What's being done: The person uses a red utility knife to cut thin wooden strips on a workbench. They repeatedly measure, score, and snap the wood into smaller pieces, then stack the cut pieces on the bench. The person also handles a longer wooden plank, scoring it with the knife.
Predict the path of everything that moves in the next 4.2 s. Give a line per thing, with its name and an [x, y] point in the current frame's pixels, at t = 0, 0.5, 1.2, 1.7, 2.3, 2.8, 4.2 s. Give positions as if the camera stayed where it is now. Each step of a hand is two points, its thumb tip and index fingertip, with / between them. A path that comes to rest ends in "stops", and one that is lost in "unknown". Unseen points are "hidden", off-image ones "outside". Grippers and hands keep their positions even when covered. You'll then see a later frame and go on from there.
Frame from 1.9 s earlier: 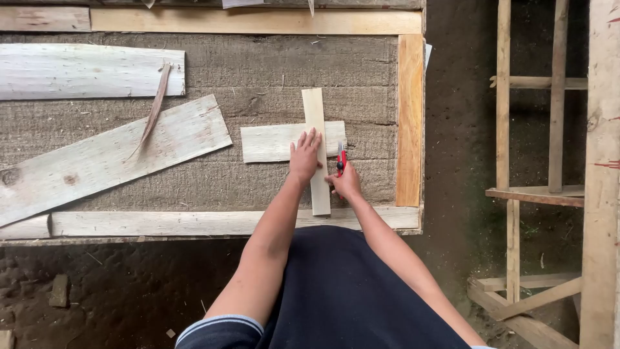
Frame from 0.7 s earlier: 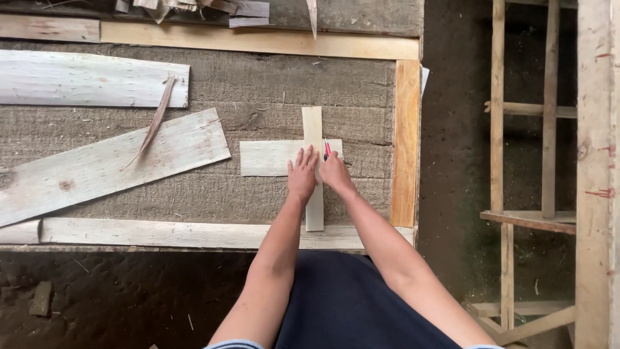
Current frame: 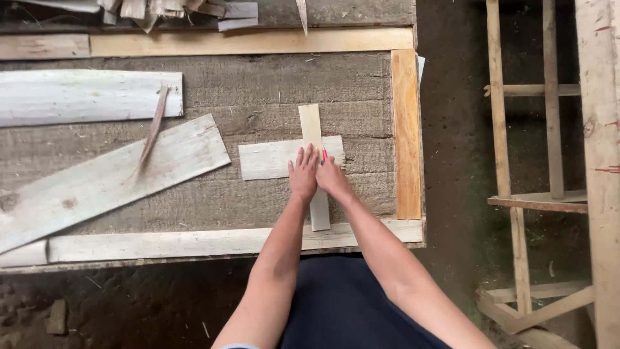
red utility knife: [325, 157] [329, 189] [325, 149] [324, 156] [333, 191] [352, 192] [356, 185]
narrow straight wooden strip: [315, 167] [313, 166] [313, 167] [313, 169] [316, 170] [318, 173] [319, 213]
left hand: [315, 170]/[320, 151] [318, 182]/[317, 149] [313, 173]/[319, 151] [317, 169]/[318, 151] [320, 184]/[318, 149] [336, 193]/[312, 181] [298, 183]/[296, 143]
right hand: [314, 170]/[323, 170] [320, 196]/[329, 199] [316, 158]/[325, 161] [316, 164]/[326, 168] [328, 192]/[329, 200] [352, 179]/[346, 183] [351, 200]/[357, 190]

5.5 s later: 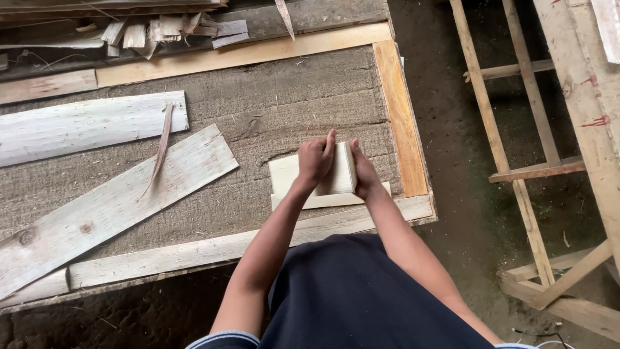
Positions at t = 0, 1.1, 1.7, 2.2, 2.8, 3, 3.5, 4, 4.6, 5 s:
red utility knife: hidden [365, 183] [365, 183] [365, 183] [335, 151] [318, 145] [310, 142] [311, 146] [313, 152] [316, 160]
short wide veneer piece: [310, 173] [312, 158] [295, 155] [286, 170] [284, 172] stops
left hand: [335, 133]/[327, 155] [313, 181]/[320, 150] [321, 181]/[321, 133] [309, 183]/[306, 147] [307, 181]/[301, 148] stops
right hand: [352, 136]/[334, 150] [357, 164]/[348, 162] [351, 145]/[356, 138] [343, 154]/[347, 146] [333, 160]/[331, 161] [319, 155]/[321, 162] [311, 150]/[314, 162] [312, 152]/[316, 167] [314, 160]/[319, 176] [319, 167]/[325, 183]

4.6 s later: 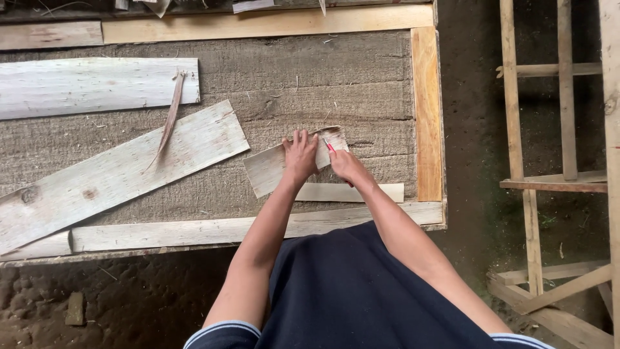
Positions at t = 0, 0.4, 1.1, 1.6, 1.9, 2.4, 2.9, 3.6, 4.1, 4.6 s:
red utility knife: [330, 148] [333, 156] [350, 174] [372, 146] [373, 151] [376, 158] [374, 156] [354, 180] [333, 153] [344, 161]
narrow straight wooden strip: [343, 192] [343, 192] [343, 192] [343, 192] [343, 192] [343, 192] [343, 192] [343, 192] [302, 168] [306, 166]
short wide veneer piece: [294, 162] [293, 161] [282, 164] [281, 158] [280, 158] [281, 158] [280, 158] [284, 148] [239, 122] [292, 134]
small square veneer offcut: hidden hidden [347, 149] [347, 149] [345, 149] [342, 55] outside stops
left hand: [318, 175]/[315, 137] [318, 176]/[315, 137] [314, 176]/[314, 138] [308, 179]/[310, 135] [309, 178]/[308, 135] [309, 177]/[309, 134] [307, 176]/[306, 135] [298, 170]/[287, 131] [236, 121]/[247, 104] [285, 140]/[283, 134]
right hand: [330, 156]/[333, 171] [334, 163]/[337, 180] [347, 179]/[349, 182] [363, 151]/[371, 136] [350, 144]/[354, 134] [353, 70]/[362, 69] [372, 172]/[380, 160] [364, 195]/[358, 181] [316, 163]/[322, 163] [326, 173]/[334, 167]

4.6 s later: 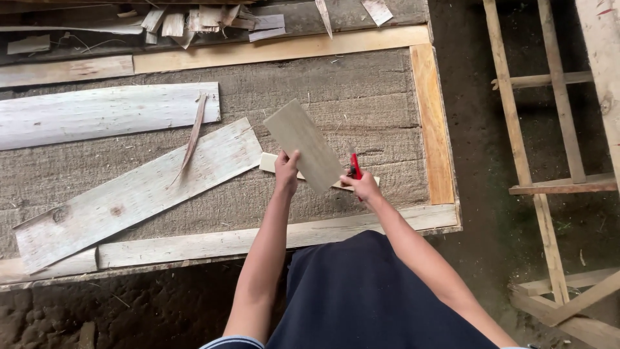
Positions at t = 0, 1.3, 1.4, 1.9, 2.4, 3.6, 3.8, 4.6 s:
red utility knife: [356, 167] [350, 176] [350, 178] [337, 168] [309, 170] [206, 184] [225, 175] [255, 156]
narrow straight wooden strip: [320, 173] [310, 175] [311, 178] [306, 141] [305, 130] [182, 171] [170, 188] [136, 181]
short wide veneer piece: [304, 146] [354, 134] stops
thin curved wood sliver: [193, 138] [193, 138] [193, 138] [197, 136] [238, 101] [303, 92] stops
left hand: [300, 149]/[297, 145] [241, 210]/[237, 206] [221, 205]/[217, 201] [190, 177]/[174, 168] [210, 154]/[214, 143] [179, 172]/[175, 164] [155, 184]/[155, 177] [144, 189]/[131, 173]
right hand: [340, 178]/[347, 173] [352, 197]/[351, 174] [352, 199]/[351, 178] [324, 175]/[331, 171] [291, 172]/[300, 173] [194, 202]/[203, 196] [208, 191]/[221, 190] [246, 171]/[252, 167]

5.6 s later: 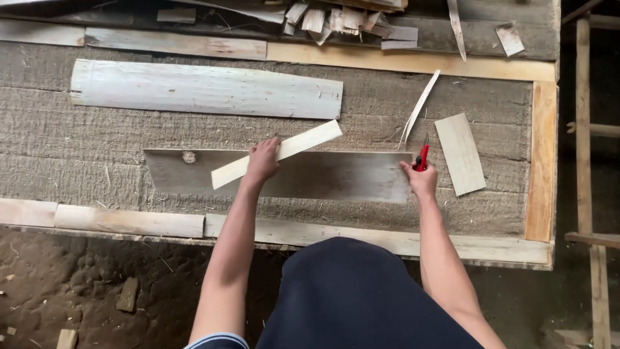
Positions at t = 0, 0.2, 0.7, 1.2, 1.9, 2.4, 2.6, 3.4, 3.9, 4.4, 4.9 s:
red utility knife: [422, 158] [439, 157] [441, 153] [434, 179] [436, 147] [430, 138] [386, 142] [386, 154] [386, 150] [346, 166] [334, 175]
narrow straight wooden strip: [277, 154] [292, 146] [296, 139] [312, 168] [285, 134] [298, 141] [302, 148] [361, 126] [360, 123] [322, 138] [311, 154]
long veneer plank with knots: [279, 175] [300, 174] [318, 174] [314, 175] [293, 155] [296, 142] stops
long whitish veneer plank: [206, 89] [206, 89] [206, 89] [206, 89] [206, 89] [206, 89] [206, 89] [205, 84] [202, 72] stops
left hand: [271, 161]/[280, 143] [284, 154]/[291, 140] [305, 145]/[296, 138] [321, 174]/[309, 161] [294, 145]/[286, 128] [313, 140]/[301, 133] [308, 144]/[301, 139] [294, 108]/[287, 112] [293, 97]/[290, 92] [323, 133]/[307, 125] [308, 150]/[303, 140]
right hand: [398, 163]/[411, 165] [412, 164]/[424, 166] [424, 159]/[430, 160] [420, 188]/[428, 189] [415, 152]/[423, 155] [413, 146]/[418, 140] [368, 155]/[376, 154] [362, 168]/[379, 169] [362, 164]/[380, 166] [330, 176]/[338, 176] [323, 189]/[328, 183]

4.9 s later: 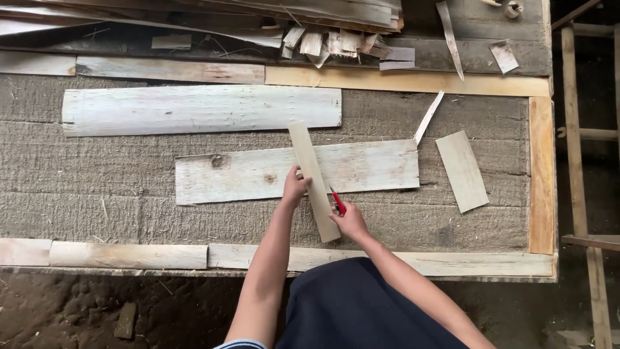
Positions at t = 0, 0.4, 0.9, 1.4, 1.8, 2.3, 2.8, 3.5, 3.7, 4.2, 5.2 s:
red utility knife: [338, 203] [329, 204] [331, 204] [328, 194] [326, 194] [326, 173] [316, 158] [315, 160] [316, 182] [323, 192] [315, 156]
left hand: [310, 177]/[305, 167] [307, 182]/[294, 159] [312, 194]/[308, 166] stops
right hand: [328, 218]/[332, 211] [317, 224]/[325, 221] [321, 217]/[329, 218] [320, 210]/[324, 209] [317, 212]/[321, 210] [320, 182]/[324, 186] [311, 170]/[316, 177] [309, 171]/[314, 178] [307, 197]/[313, 203] [319, 199]/[326, 203] [310, 164]/[316, 170]

